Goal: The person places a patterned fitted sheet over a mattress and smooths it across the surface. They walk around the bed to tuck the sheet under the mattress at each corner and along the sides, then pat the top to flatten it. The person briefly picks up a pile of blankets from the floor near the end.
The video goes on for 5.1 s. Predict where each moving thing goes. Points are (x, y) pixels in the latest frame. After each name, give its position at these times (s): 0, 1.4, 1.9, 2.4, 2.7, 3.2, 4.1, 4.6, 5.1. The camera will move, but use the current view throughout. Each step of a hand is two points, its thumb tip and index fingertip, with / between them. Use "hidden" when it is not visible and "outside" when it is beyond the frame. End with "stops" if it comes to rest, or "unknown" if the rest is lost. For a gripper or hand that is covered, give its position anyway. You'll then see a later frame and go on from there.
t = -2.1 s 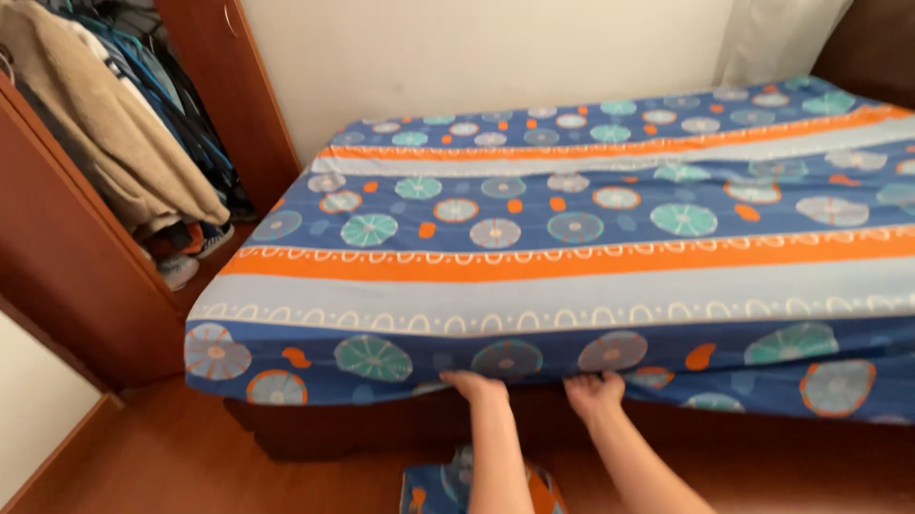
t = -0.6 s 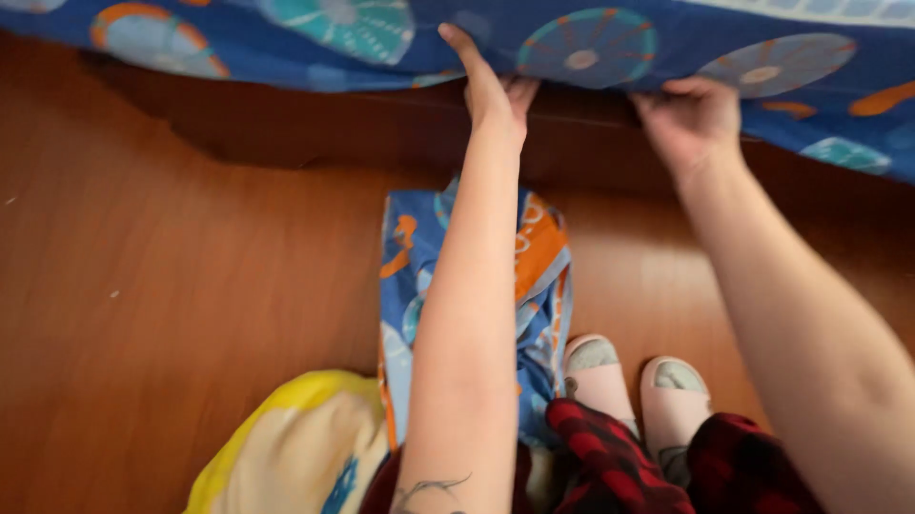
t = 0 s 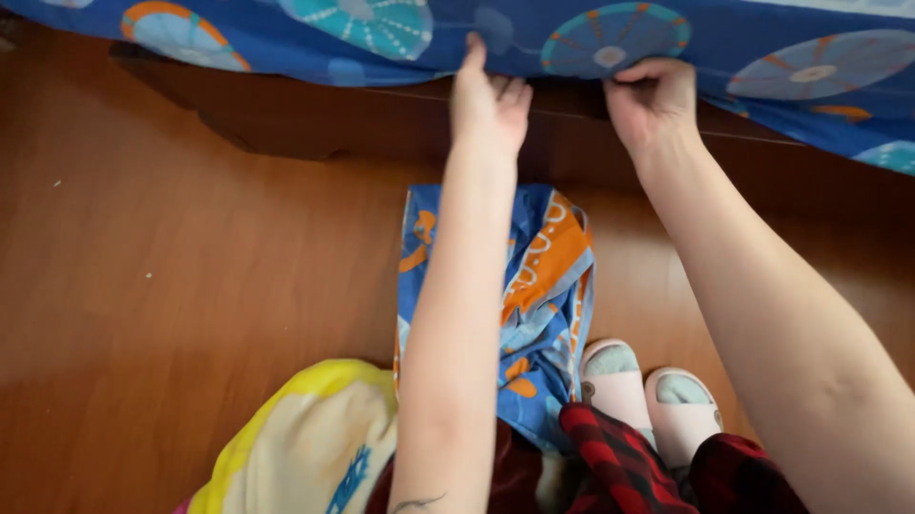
blue and orange patterned fitted sheet with mattress: (529, 40) (629, 30) (643, 37) (656, 43) (590, 54) (630, 79) (703, 104) (790, 130) (798, 132)
right hand: (629, 81)/(644, 31) (513, 38)/(510, 26) unknown

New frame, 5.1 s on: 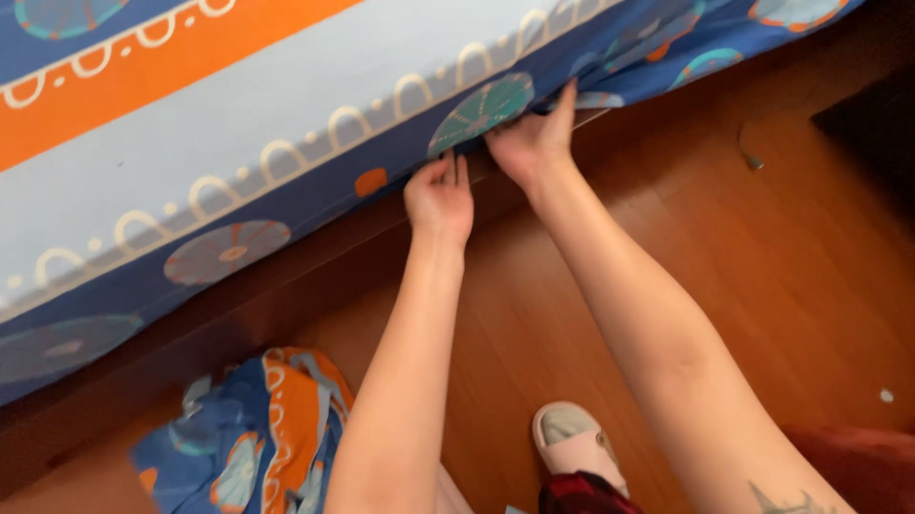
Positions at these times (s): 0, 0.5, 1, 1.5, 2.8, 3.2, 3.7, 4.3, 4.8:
blue and orange patterned fitted sheet with mattress: (300, 128) (297, 110) (311, 86) outside outside outside outside outside outside
left hand: (445, 173)/(432, 162) (482, 179)/(468, 154) (474, 192)/(445, 159) (437, 232)/(411, 201) (469, 256)/(443, 196) (603, 99)/(579, 97) (565, 110)/(543, 90) (591, 114)/(569, 100) (708, 8)/(684, 5)
right hand: (577, 71)/(506, 73) (580, 59)/(511, 66) (640, 36)/(572, 50) (620, 56)/(569, 78) outside/(658, 10) outside/(686, 3) outside outside outside

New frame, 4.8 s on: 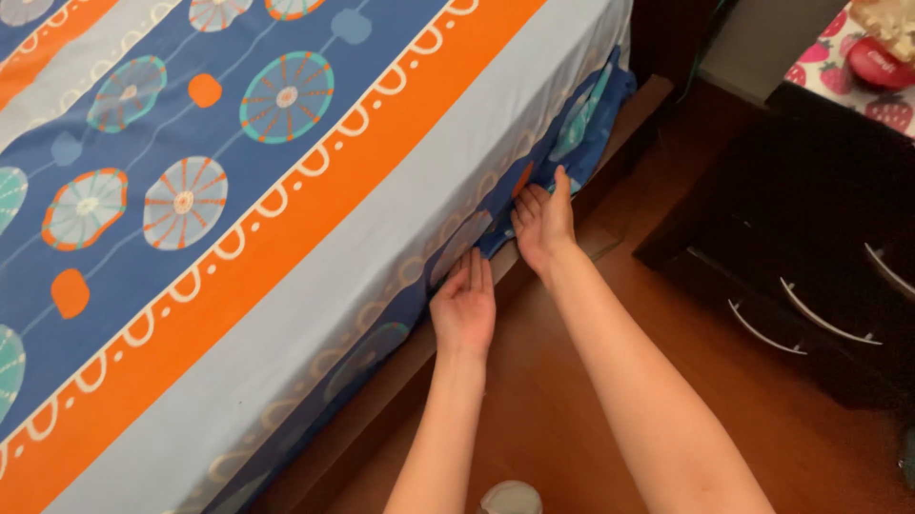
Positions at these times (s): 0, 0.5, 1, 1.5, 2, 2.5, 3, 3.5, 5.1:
blue and orange patterned fitted sheet with mattress: (257, 214) (277, 208) (302, 191) (299, 203) (274, 212) (259, 226) (237, 221) (203, 179) hidden
left hand: (464, 268)/(461, 252) (482, 229)/(466, 212) (483, 253)/(462, 233) (493, 254)/(473, 234) (493, 258)/(472, 239) (463, 261)/(448, 242) (493, 266)/(476, 239) (354, 290)/(319, 223) unknown
right hand: (561, 162)/(529, 182) (578, 156)/(520, 166) (572, 152)/(539, 177) (591, 114)/(561, 131) (576, 138)/(538, 166) (557, 128)/(502, 125) (566, 138)/(510, 131) (548, 145)/(574, 119) unknown

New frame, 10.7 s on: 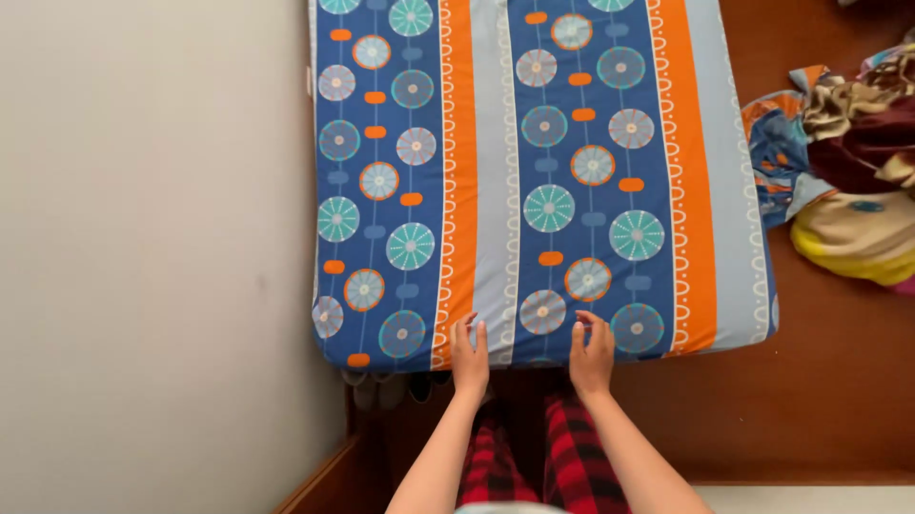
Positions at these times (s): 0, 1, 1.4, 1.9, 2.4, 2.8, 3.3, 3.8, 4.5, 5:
blue and orange patterned fitted sheet with mattress: (522, 171) (522, 171) (479, 294) (474, 275) (468, 244) (467, 245) (474, 254) (484, 271) (491, 259) (491, 259)
left hand: (479, 320)/(474, 310) (494, 322)/(486, 303) (474, 315)/(436, 336) (458, 312)/(453, 341) (457, 327)/(439, 336) (458, 318)/(445, 327) (459, 310)/(457, 333) (485, 328)/(475, 304) (491, 338)/(485, 307) (488, 325)/(489, 302)
right hand: (581, 318)/(581, 309) (521, 314)/(529, 297) (551, 303)/(582, 324) (554, 300)/(535, 314) (551, 317)/(551, 321) (551, 310)/(554, 321) (545, 309)/(546, 339) (504, 319)/(505, 307) (513, 344)/(529, 358) (520, 250)/(520, 244)

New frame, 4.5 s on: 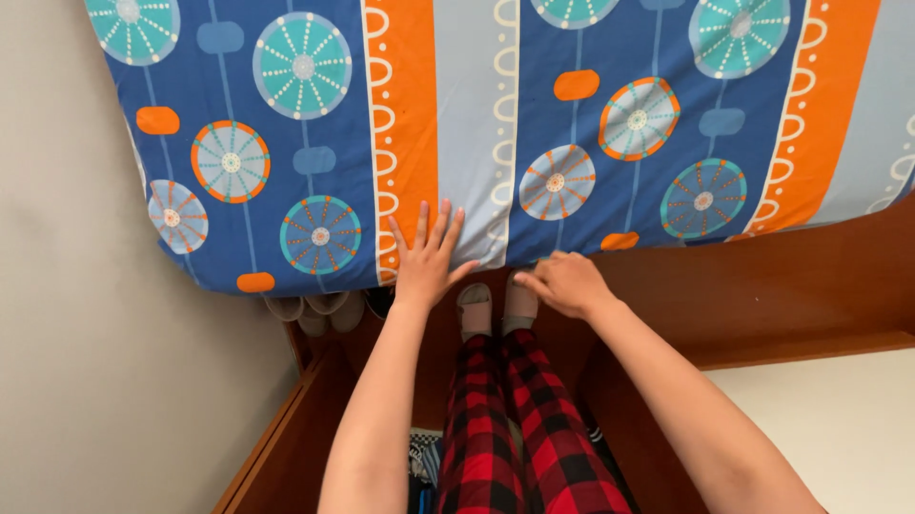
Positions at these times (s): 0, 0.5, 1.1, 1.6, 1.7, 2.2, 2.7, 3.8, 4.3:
blue and orange patterned fitted sheet with mattress: (479, 136) (479, 136) (479, 136) (494, 133) (504, 131) (502, 136) (514, 122) (482, 59) (490, 87)
left hand: (478, 262)/(466, 212) (474, 243)/(474, 204) (411, 121)/(420, 117) (485, 288)/(490, 275) (486, 281)/(482, 280) (478, 316)/(481, 275) (474, 329)/(483, 266) (454, 195)/(461, 164) (411, 196)/(411, 177)
right hand: (516, 274)/(541, 291) (526, 104)/(527, 91) (528, 310)/(524, 306) (537, 273)/(535, 258) (546, 271)/(546, 265) (543, 306)/(550, 256) (579, 260)/(584, 287) (603, 160)/(593, 171) (643, 140)/(627, 128)

